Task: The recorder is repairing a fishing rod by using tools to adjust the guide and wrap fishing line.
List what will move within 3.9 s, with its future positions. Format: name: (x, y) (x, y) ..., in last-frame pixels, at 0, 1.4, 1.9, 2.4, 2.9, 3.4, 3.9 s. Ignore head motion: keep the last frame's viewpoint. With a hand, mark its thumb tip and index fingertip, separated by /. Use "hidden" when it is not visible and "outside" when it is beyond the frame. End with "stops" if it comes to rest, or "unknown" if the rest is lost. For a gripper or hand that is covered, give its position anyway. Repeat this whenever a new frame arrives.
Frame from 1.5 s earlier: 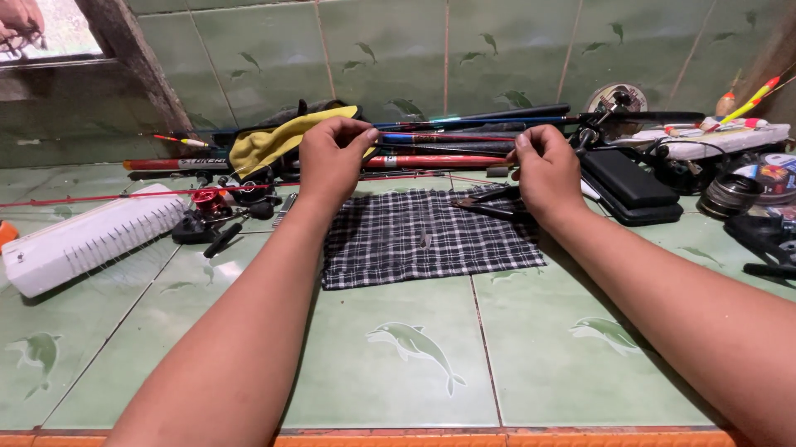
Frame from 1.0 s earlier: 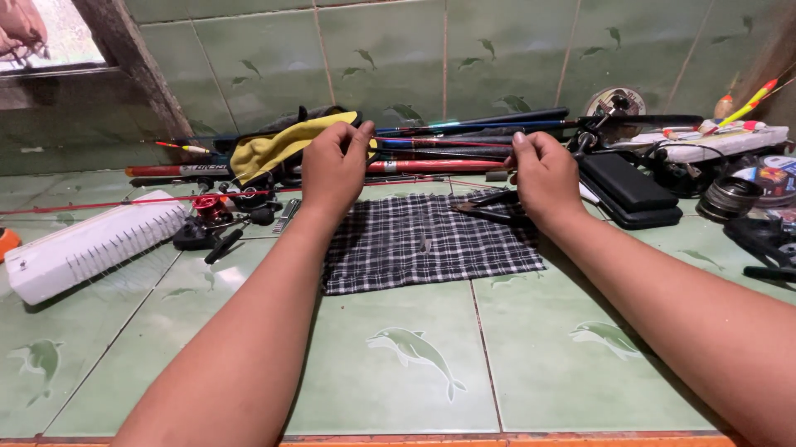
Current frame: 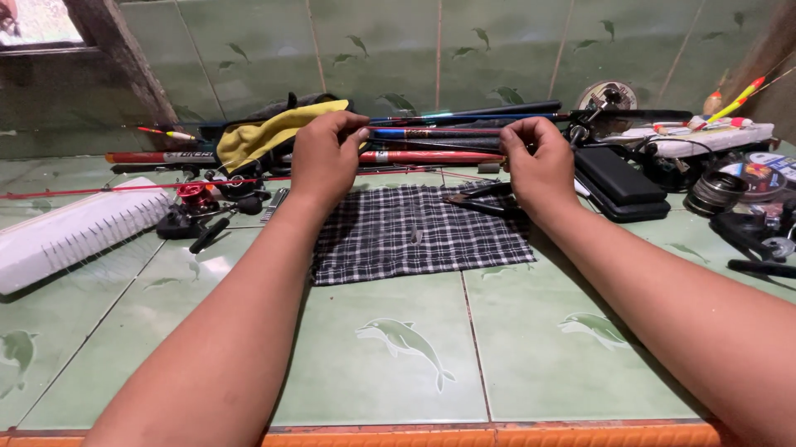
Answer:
thin red rod tip section: (437, 129) (434, 132) (438, 132) (442, 131) (446, 134) (452, 137) (454, 138)
left hand: (365, 129)/(368, 121) (372, 134)/(372, 123) (369, 141)/(374, 136) (367, 146)/(378, 144) (372, 151)/(382, 151) (380, 158)/(389, 156) (391, 165)/(389, 156)
right hand: (509, 129)/(506, 132) (496, 134)/(505, 128) (497, 128)/(515, 123) (501, 123)/(526, 119) stops

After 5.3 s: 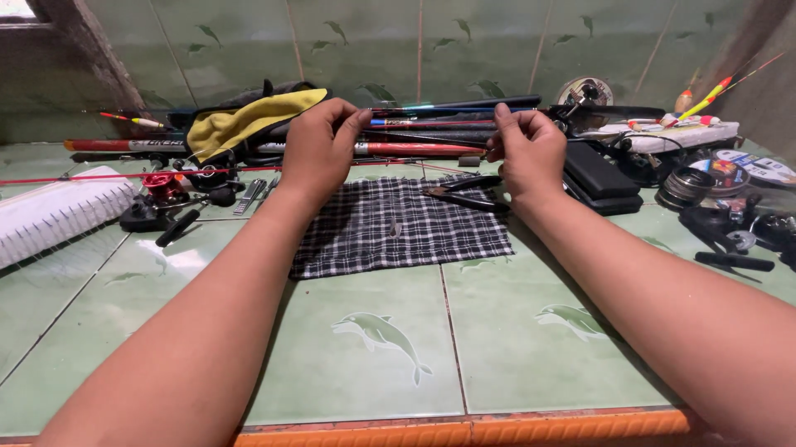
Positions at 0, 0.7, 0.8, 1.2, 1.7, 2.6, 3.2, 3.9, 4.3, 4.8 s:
left hand: (367, 112)/(367, 123) (353, 115)/(359, 102) (351, 116)/(359, 104) (361, 116)/(359, 125) (369, 121)/(366, 136) (359, 127)/(362, 129) (361, 139)/(364, 135) (364, 149)/(368, 144) (368, 148)/(367, 142) (377, 151)/(379, 148)
right hand: (499, 103)/(501, 121) (486, 116)/(500, 119) (486, 121)/(499, 118) (497, 118)/(503, 118) (498, 125)/(501, 118) (501, 127)/(497, 120) (505, 130)/(500, 119) (506, 133)/(501, 120) (511, 127)/(511, 116) (507, 112)/(520, 109)

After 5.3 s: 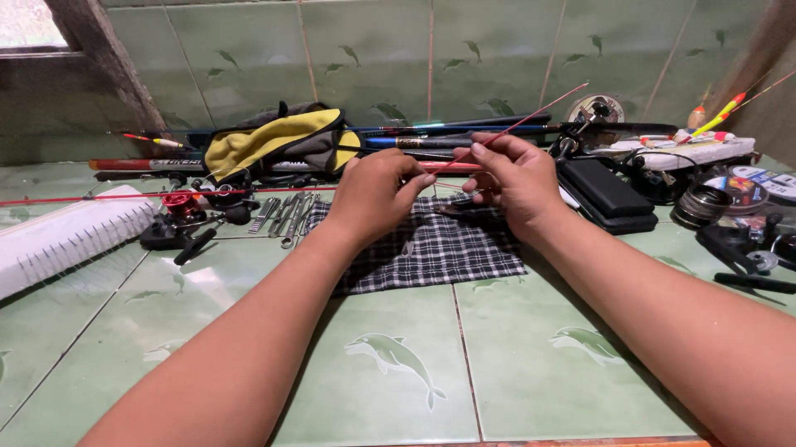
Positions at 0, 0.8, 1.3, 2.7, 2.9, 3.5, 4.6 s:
thin red rod tip section: (504, 133) (426, 178) (437, 195) stops
long red fishing rod: (184, 194) (184, 194) (184, 191) (211, 184) (220, 187) (227, 186) (263, 167)
left hand: (429, 180)/(427, 177) (357, 169)/(369, 165) (385, 175)/(389, 180) (398, 171)/(400, 163) (427, 184)/(434, 169) (401, 173)/(405, 167) (379, 156)/(374, 153)
right hand: (472, 145)/(473, 138) (476, 185)/(468, 177) (453, 177)/(441, 175) (472, 161)/(467, 154) (470, 166)/(466, 156) (479, 160)/(472, 159) (530, 129)/(513, 132)

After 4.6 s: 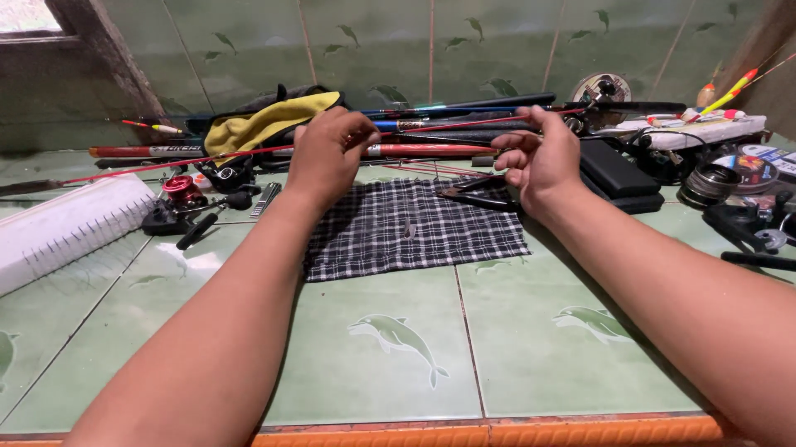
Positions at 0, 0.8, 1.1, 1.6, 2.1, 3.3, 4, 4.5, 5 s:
long red fishing rod: (261, 150) (279, 140) (271, 130) (266, 137) (261, 155) (283, 157) (292, 150) (297, 148) (301, 149)
black-handled cutting pliers: (474, 194) (474, 194) (474, 194) (474, 194) (474, 194) (468, 191) (451, 173) stops
left hand: (380, 138)/(374, 136) (388, 130)/(372, 132) (397, 123)/(377, 129) (418, 125)/(391, 133) (421, 143)/(378, 151) (388, 147)/(385, 146) (393, 140)/(384, 144) (400, 131)/(389, 139) (405, 135)/(393, 144)
right hand: (536, 109)/(518, 113) (530, 112)/(497, 121) (534, 118)/(500, 133) (533, 121)/(506, 136) (532, 118)/(506, 135) (457, 200)/(463, 183) (439, 197)/(452, 170) (432, 167)/(429, 169) (438, 164)/(432, 176)

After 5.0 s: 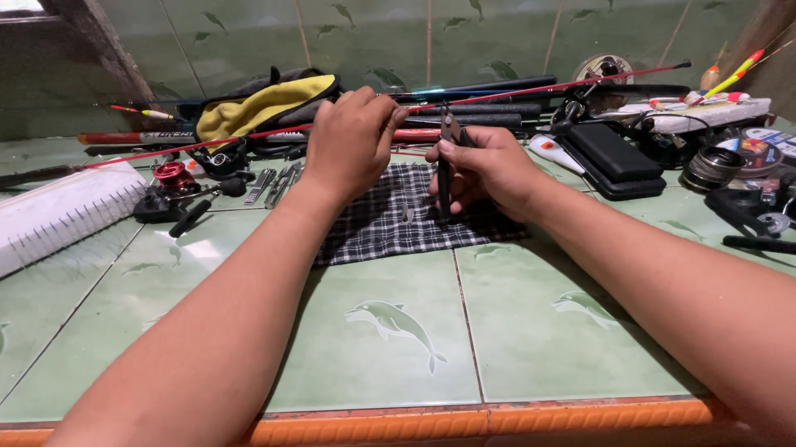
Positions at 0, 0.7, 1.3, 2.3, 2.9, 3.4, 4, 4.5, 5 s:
left hand: (403, 113)/(391, 122) (405, 112)/(394, 125) (405, 124)/(409, 123) (399, 127)/(407, 132) (404, 129)/(410, 130) (397, 133)/(410, 135) (395, 132)/(408, 132) (400, 129)/(411, 133) (402, 125)/(410, 128)
right hand: (438, 143)/(432, 156) (439, 138)/(434, 158) (440, 144)/(439, 164) (441, 140)/(432, 162) (434, 141)/(443, 168) (436, 141)/(442, 169) (438, 140)/(434, 167) (440, 139)/(435, 167) (442, 137)/(442, 165)

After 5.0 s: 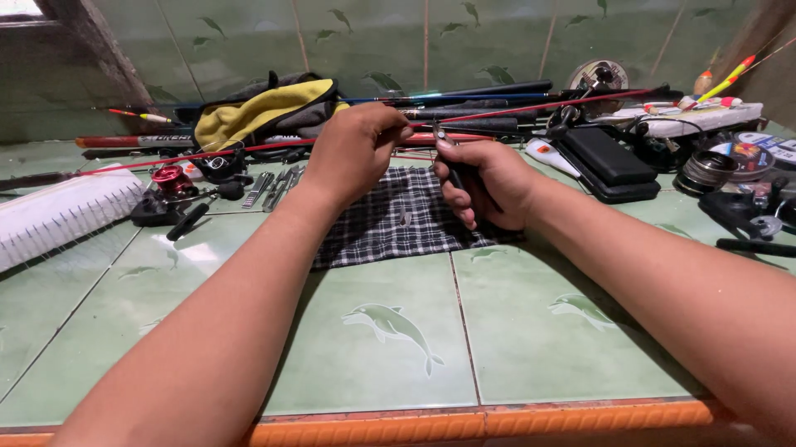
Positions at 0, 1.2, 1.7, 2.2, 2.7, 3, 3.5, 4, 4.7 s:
black-handled cutting pliers: (450, 166) (453, 165) (451, 148) (449, 148) (452, 151) (451, 150) (449, 152) (447, 166) (446, 177)
left hand: (400, 131)/(408, 135) (407, 130)/(410, 138) (407, 137)/(409, 140) (407, 137)/(410, 141) (404, 136)/(405, 140) (406, 142)/(405, 143) (412, 139)/(412, 143) stops
right hand: (439, 144)/(439, 171) (437, 160)/(433, 175) (440, 159)/(446, 174) (446, 155)/(454, 174) (444, 159)/(452, 173) (445, 158)/(452, 167) (443, 158)/(455, 167) (435, 169)/(444, 193) (435, 168)/(422, 184)

